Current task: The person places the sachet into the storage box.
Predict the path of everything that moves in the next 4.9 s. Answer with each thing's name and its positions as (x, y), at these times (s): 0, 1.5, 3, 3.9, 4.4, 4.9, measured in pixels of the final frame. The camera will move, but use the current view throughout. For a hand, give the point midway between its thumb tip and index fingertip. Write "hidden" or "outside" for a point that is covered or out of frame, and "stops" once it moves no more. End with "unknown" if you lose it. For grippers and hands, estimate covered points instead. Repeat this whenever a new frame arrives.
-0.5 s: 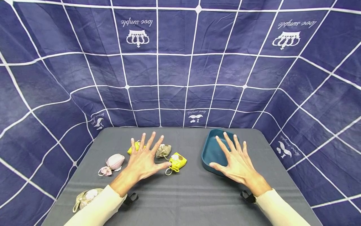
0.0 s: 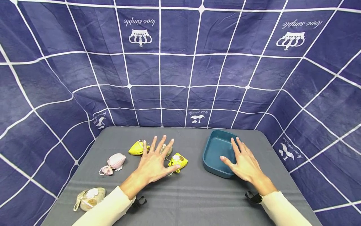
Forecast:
teal plastic storage box: (219, 153) (213, 159) (204, 160) stops
yellow drawstring sachet: (179, 161) (179, 161) (179, 162) (178, 161) (179, 151) (192, 140)
left hand: (174, 154) (196, 169) (176, 165) (175, 163) (175, 151) (190, 139)
right hand: (226, 149) (228, 157) (217, 169) stops

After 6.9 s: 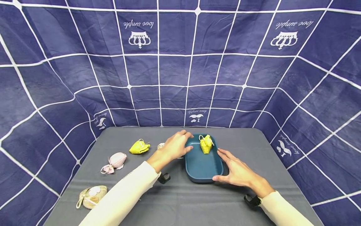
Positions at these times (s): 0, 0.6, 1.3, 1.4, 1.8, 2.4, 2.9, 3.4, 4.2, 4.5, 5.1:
beige drawstring sachet: (94, 196) (94, 196) (94, 196) (94, 196) (94, 196) (94, 196) (96, 195) (101, 192) (127, 169) (138, 156) (164, 144)
left hand: (191, 143) (165, 154) (127, 172) (125, 174) (107, 187) (95, 194) (91, 200) (97, 196) (126, 172) (137, 158) (162, 144)

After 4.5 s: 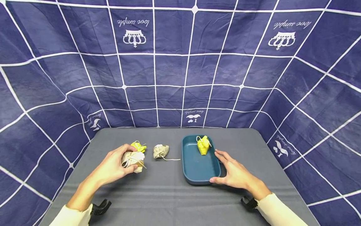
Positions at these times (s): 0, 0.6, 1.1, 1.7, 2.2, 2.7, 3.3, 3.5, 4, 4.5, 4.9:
beige drawstring sachet: (134, 161) (161, 147) (177, 141) (191, 139) (191, 141) (191, 146) stops
left hand: (133, 161) (158, 147) (176, 141) (190, 139) (191, 140) (192, 140) (185, 141) (182, 141) (171, 143) (163, 148) (162, 152)

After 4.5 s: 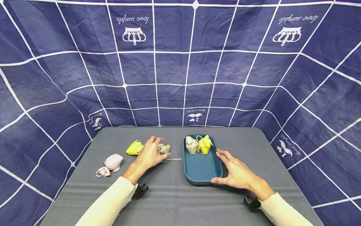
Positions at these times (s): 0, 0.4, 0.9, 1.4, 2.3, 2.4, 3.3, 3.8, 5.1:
beige drawstring sachet: (164, 149) (164, 149) (163, 153) (163, 151) (165, 148) (166, 148) (184, 146) (198, 147) (193, 158)
left hand: (164, 148) (163, 151) (165, 155) (163, 152) (163, 149) (163, 148) (182, 146) (197, 148) (193, 157)

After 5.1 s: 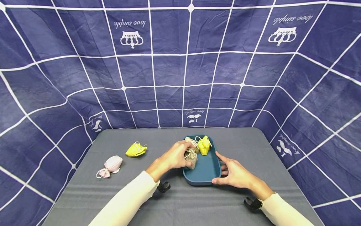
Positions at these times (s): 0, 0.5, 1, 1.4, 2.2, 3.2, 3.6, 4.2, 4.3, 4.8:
yellow drawstring sachet: (135, 150) (135, 150) (135, 150) (135, 150) (136, 150) (142, 149) (149, 144) (162, 138) (165, 137) (183, 139)
left hand: (191, 158) (185, 150) (164, 147) (150, 147) (136, 156) (142, 154) (151, 149) (165, 140) (168, 140) (186, 142)

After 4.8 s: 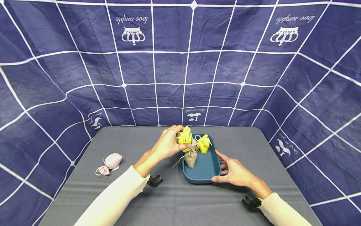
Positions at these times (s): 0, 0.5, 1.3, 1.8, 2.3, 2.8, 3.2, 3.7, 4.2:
yellow drawstring sachet: (184, 137) (199, 140) (206, 145) (206, 148) (204, 153) stops
left hand: (187, 140) (201, 142) (209, 143) (208, 148) (207, 152) (199, 149) (182, 146) (159, 145) (139, 150)

